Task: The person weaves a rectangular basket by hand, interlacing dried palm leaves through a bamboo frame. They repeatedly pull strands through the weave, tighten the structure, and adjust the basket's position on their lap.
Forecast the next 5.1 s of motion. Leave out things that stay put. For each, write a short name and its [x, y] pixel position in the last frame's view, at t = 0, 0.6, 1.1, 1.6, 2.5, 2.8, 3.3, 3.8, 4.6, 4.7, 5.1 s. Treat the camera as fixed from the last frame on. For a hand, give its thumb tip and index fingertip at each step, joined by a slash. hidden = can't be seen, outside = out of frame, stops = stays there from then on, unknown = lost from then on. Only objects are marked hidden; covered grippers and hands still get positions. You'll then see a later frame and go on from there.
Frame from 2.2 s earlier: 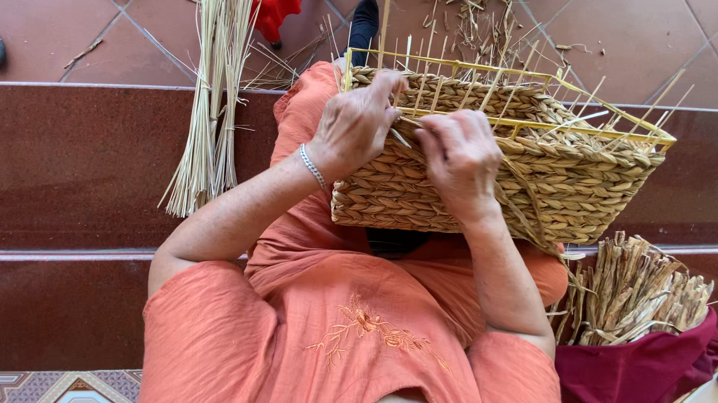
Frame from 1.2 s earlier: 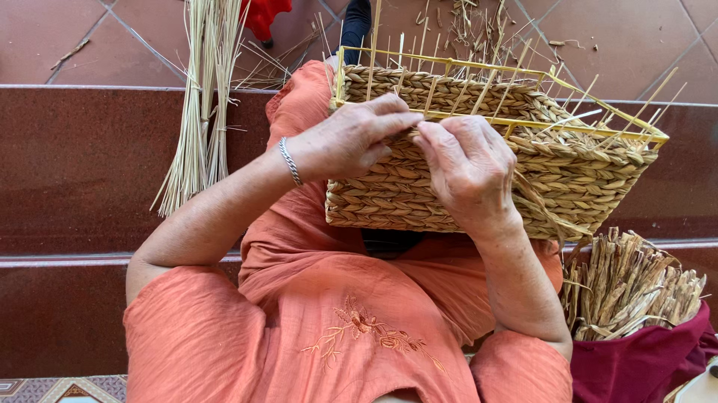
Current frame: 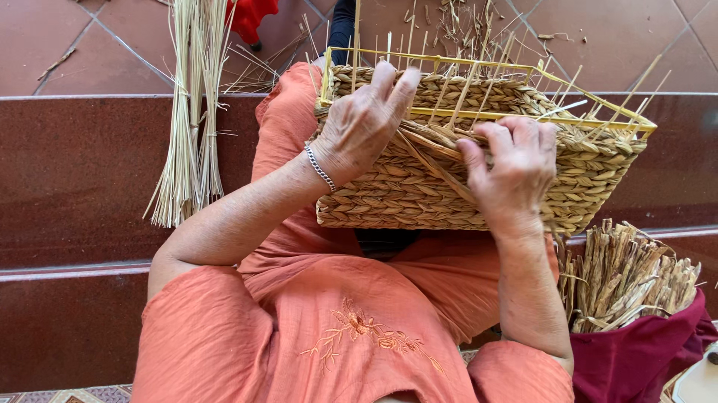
rectangular woven basket: [473, 148] [474, 148] [475, 148] [472, 149] [470, 149] [469, 151] [446, 153] [434, 145] [475, 152] stops
dried leaf weaving strands: [449, 151] [485, 169] [435, 141] [480, 148] [464, 166] [458, 168] [471, 162] [458, 161] [461, 166] [518, 175] [516, 165]
left hand: [397, 91]/[408, 72] [392, 146]/[419, 115] [401, 135]/[401, 126] [406, 97]/[421, 84] [435, 129]/[435, 109] [410, 131]/[413, 130] [389, 106]/[387, 102] [364, 104]/[356, 98] [404, 136]/[407, 134] [402, 145]/[406, 140] [412, 141]/[410, 137]
right hand: [454, 140]/[476, 138] [423, 136]/[431, 128] [426, 114]/[453, 115] [518, 150]/[532, 158] [460, 111]/[474, 114] [432, 125]/[461, 130] [613, 188]/[607, 193] [611, 242]/[611, 242] [452, 135]/[462, 133] [436, 131]/[444, 129] [424, 124]/[440, 128]

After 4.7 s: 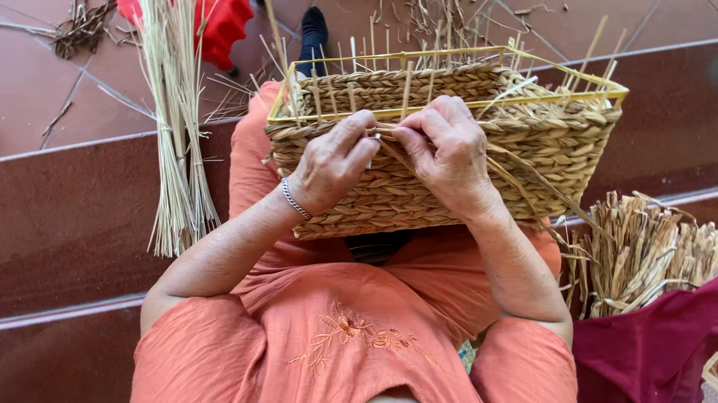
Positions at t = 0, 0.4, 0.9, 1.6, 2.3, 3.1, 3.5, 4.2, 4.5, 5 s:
dried leaf weaving strands: [488, 162] [487, 152] [495, 150] [449, 145] [435, 144] [456, 146] [459, 152] [502, 138] [493, 147] [500, 144]
left hand: [369, 149]/[370, 143] [380, 142]/[375, 139] [379, 110]/[392, 84] [414, 142]/[415, 117] [399, 102]/[406, 64] [420, 162]/[432, 130] [410, 141]/[419, 127] [413, 110]/[420, 113] [426, 113]/[429, 114] [427, 131]/[423, 130]
right hand: [398, 130]/[405, 126] [390, 124]/[405, 125] [421, 154]/[427, 140] [450, 109]/[455, 102] [436, 133]/[446, 128] [452, 120]/[466, 117] [441, 119]/[471, 111] [464, 164]/[484, 138] [510, 204]/[513, 190] [483, 151]/[493, 144]

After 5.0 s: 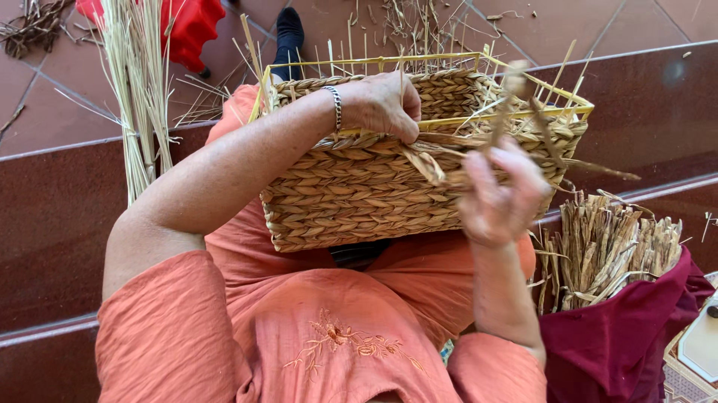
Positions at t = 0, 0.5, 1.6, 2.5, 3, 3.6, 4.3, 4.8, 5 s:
dried leaf weaving strands: [477, 151] [436, 117] [410, 142] [398, 113] [432, 113] [459, 154] [460, 144] [490, 142] [478, 142]
left hand: [405, 138]/[402, 137] [402, 128]/[419, 101] [384, 91]/[385, 104] [343, 29]/[329, 59] [431, 122]/[426, 129] [440, 133]/[443, 136] [381, 39]/[383, 45] [231, 116]/[202, 86] [267, 137]/[261, 124]
right hand: [461, 159]/[470, 154] [417, 156]/[420, 143] [417, 167]/[438, 154] [405, 161]/[409, 142] [415, 162]/[426, 161] [477, 146]/[484, 144] [488, 116]/[482, 118] [394, 150]/[415, 148] [485, 144]/[508, 153]

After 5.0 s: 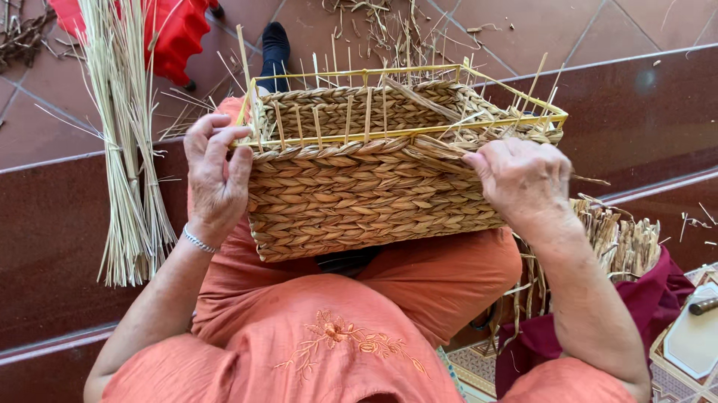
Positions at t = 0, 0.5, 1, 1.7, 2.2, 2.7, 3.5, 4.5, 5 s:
rectangular woven basket: [398, 162] [397, 164] [377, 166] [338, 149] [317, 134] [323, 138] [376, 155] [375, 151] [376, 150]
dried leaf weaving strands: [460, 151] [477, 163] [460, 154] [424, 187] [416, 189] [416, 189] [439, 178] [454, 174] [461, 181]
left hand: [252, 149]/[245, 137] [239, 139]/[235, 128] [247, 192]/[234, 163] [193, 126]/[199, 112] [168, 116]/[174, 100] [181, 114]/[184, 100] [391, 179]/[411, 159] [400, 149]/[427, 130] [418, 161]/[428, 138]
right hand: [466, 153]/[488, 162] [510, 166]/[536, 174] [520, 147]/[534, 162] [505, 216]/[513, 233] [581, 251]/[583, 254] [584, 229]/[582, 233] [450, 165]/[458, 169] [454, 179]/[464, 163] [468, 161]/[471, 155]

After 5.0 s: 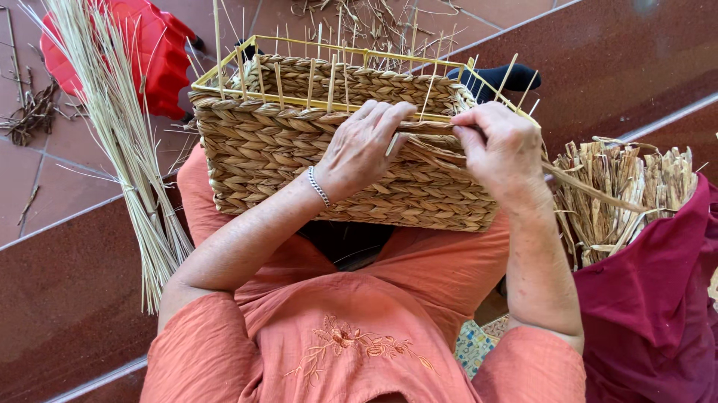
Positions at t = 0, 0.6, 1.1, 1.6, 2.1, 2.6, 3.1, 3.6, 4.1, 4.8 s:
dried leaf weaving strands: [449, 146] [429, 156] [441, 148] [479, 172] [449, 157] [452, 157] [485, 157] [515, 167] [498, 165] [492, 164]
left hand: [404, 136]/[407, 111] [399, 114]/[407, 84] [415, 119]/[417, 114] [408, 159]/[431, 133] [408, 147]/[420, 134] [405, 111]/[424, 76] [434, 131]/[434, 120] [419, 164]/[434, 143] [423, 150]/[419, 146] [448, 127]/[454, 122]
right hand: [453, 125]/[454, 118] [431, 149]/[446, 153] [430, 154]/[433, 149] [415, 145]/[427, 133] [434, 137]/[448, 131] [462, 166]/[470, 161] [463, 175]/[486, 160] [452, 148]/[457, 141] [446, 135]/[471, 137] [456, 155]/[461, 148]

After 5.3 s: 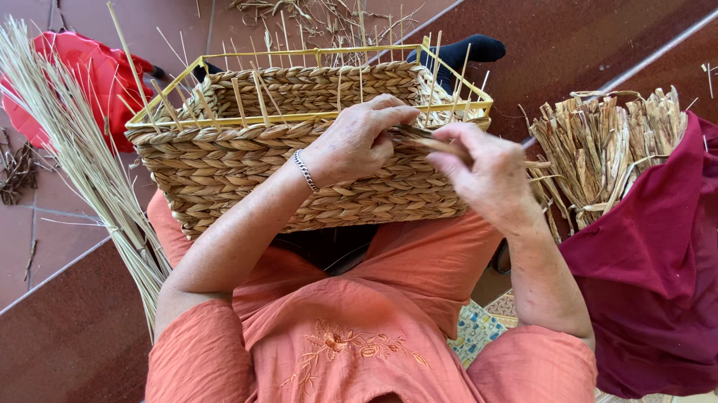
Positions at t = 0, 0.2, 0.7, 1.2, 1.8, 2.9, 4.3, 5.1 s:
dried leaf weaving strands: [438, 143] [462, 150] [439, 141] [448, 139] [463, 140] [435, 146] [454, 146] [475, 149]
left hand: [384, 140]/[414, 112] [402, 153]/[419, 126] [395, 154]/[398, 146] [394, 115]/[414, 88] [410, 144]/[432, 115] [410, 117]/[410, 114] [393, 144]/[410, 132] [407, 121]/[407, 121]
right hand: [430, 157]/[437, 137] [423, 129]/[427, 116] [421, 115]/[449, 113] [454, 135]/[480, 139] [452, 137]/[470, 133] [453, 148]/[465, 152] [468, 136]/[476, 130] [422, 126]/[436, 126]

